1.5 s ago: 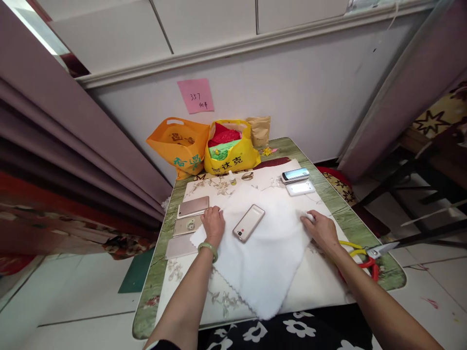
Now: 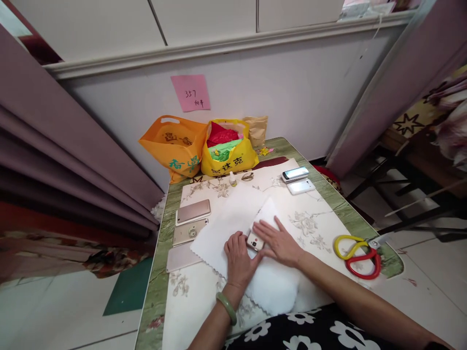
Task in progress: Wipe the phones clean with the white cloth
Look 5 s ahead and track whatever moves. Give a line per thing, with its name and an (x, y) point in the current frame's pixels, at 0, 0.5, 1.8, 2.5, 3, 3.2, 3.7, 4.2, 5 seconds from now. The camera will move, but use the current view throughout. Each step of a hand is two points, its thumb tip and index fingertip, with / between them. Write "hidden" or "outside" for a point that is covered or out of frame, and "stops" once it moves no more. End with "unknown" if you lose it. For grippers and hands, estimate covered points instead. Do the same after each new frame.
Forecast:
right hand: (259, 251)/(253, 227) (262, 239)/(259, 215) (255, 244)/(247, 224) (256, 251)/(250, 223) (265, 230)/(261, 212) (256, 244)/(245, 229) (261, 230)/(255, 214) (263, 235)/(255, 221) (267, 225)/(258, 216)

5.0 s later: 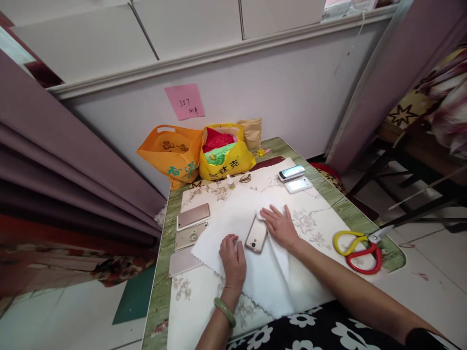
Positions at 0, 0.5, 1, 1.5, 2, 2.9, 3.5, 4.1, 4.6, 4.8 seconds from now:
left hand: (239, 243)/(240, 239) (262, 252)/(248, 240) (261, 251)/(248, 239) (259, 250)/(238, 232) (261, 252)/(239, 231) (260, 251)/(242, 233) (251, 245)/(245, 236) (251, 245)/(244, 236) (257, 248)/(244, 237) (257, 248)/(244, 234)
right hand: (265, 226)/(257, 217) (262, 217)/(257, 209) (272, 222)/(265, 214) (254, 238)/(246, 234) (263, 235)/(255, 222) (261, 233)/(252, 221) (263, 231)/(254, 224) (261, 238)/(255, 218) (273, 218)/(271, 206) (280, 215)/(276, 212)

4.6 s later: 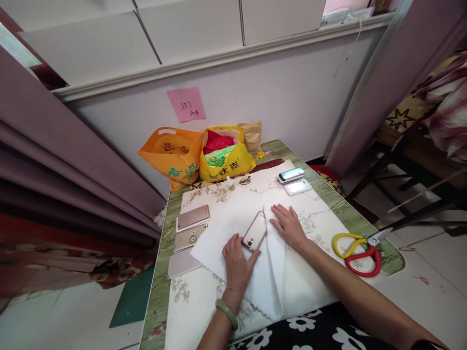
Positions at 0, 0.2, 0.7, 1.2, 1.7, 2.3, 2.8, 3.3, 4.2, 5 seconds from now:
gold keypad phone: (255, 231) (256, 230) (256, 232) (250, 232) (250, 230) (248, 236) (249, 230) (242, 246) (250, 235) (248, 236)
left hand: (256, 250)/(243, 238) (256, 250)/(243, 235) (244, 250)/(243, 238) (242, 247)/(241, 241) (246, 247)/(244, 242) stops
right hand: (272, 219)/(271, 208) (280, 216)/(275, 213) (272, 216)/(269, 217) (268, 227)/(268, 218) (275, 214)/(275, 212) (255, 244)/(247, 225) (260, 225)/(259, 206) (258, 239)/(242, 233) (267, 222)/(254, 210) (263, 229)/(248, 219)

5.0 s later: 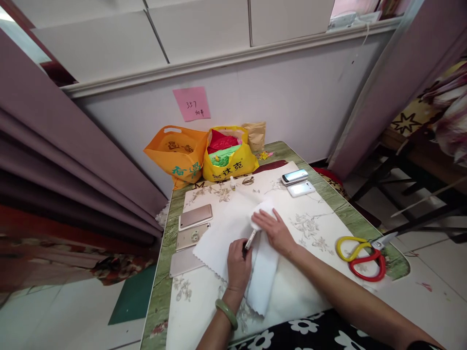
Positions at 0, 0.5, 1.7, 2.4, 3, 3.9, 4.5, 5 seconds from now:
gold keypad phone: (251, 237) (249, 228) (247, 231) (246, 240) (247, 245) (249, 253) (252, 234) (249, 248)
left hand: (249, 249)/(249, 243) (242, 239)/(239, 236) (249, 240)/(251, 228) (247, 244)/(246, 236) (250, 246)/(246, 236) (253, 247)/(241, 230) stops
right hand: (266, 230)/(251, 220) (273, 223)/(266, 209) (269, 231)/(257, 217) (261, 239)/(248, 227) (258, 244)/(243, 236) (254, 250)/(245, 242) (262, 227)/(259, 225) (251, 240)/(248, 239)

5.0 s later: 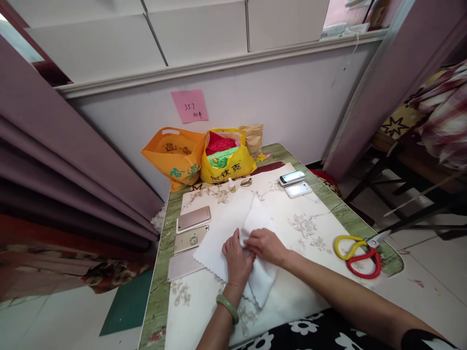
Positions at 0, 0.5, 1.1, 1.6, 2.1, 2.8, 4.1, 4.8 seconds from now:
gold keypad phone: (250, 248) (249, 247) (251, 236) (247, 241) (248, 241) (248, 239) (247, 243) (242, 239)
right hand: (251, 240)/(248, 239) (249, 238)/(247, 237) (258, 227)/(255, 225) (253, 246)/(241, 238) (255, 246)/(242, 236) (256, 243)/(246, 231) (256, 249)/(244, 239) (266, 259)/(248, 244)

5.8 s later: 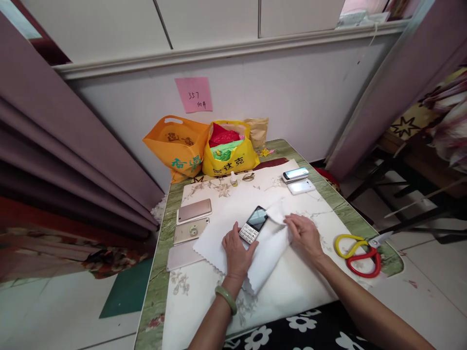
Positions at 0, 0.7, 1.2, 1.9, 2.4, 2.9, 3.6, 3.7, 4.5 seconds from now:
white cloth: (250, 245) (261, 243) (258, 253) (254, 254) (257, 262) (253, 259) stops
gold keypad phone: (253, 225) (256, 224) (249, 239) (258, 230) (262, 233) (261, 232) (261, 232) (262, 231) (258, 234)
left hand: (254, 241)/(238, 223) (280, 266)/(277, 247) (251, 248)/(237, 233) (261, 250)/(252, 233) (262, 251)/(258, 246) (262, 251)/(259, 247) (262, 251)/(259, 246) (262, 250)/(259, 246) (262, 250)/(253, 233)
right hand: (289, 222)/(284, 223) (308, 215)/(312, 223) (262, 228)/(260, 224) (260, 209)/(262, 212) (259, 226)/(261, 226) (262, 212)/(265, 215) (259, 220)/(261, 220) (259, 222)/(262, 223) (257, 243)/(260, 240)

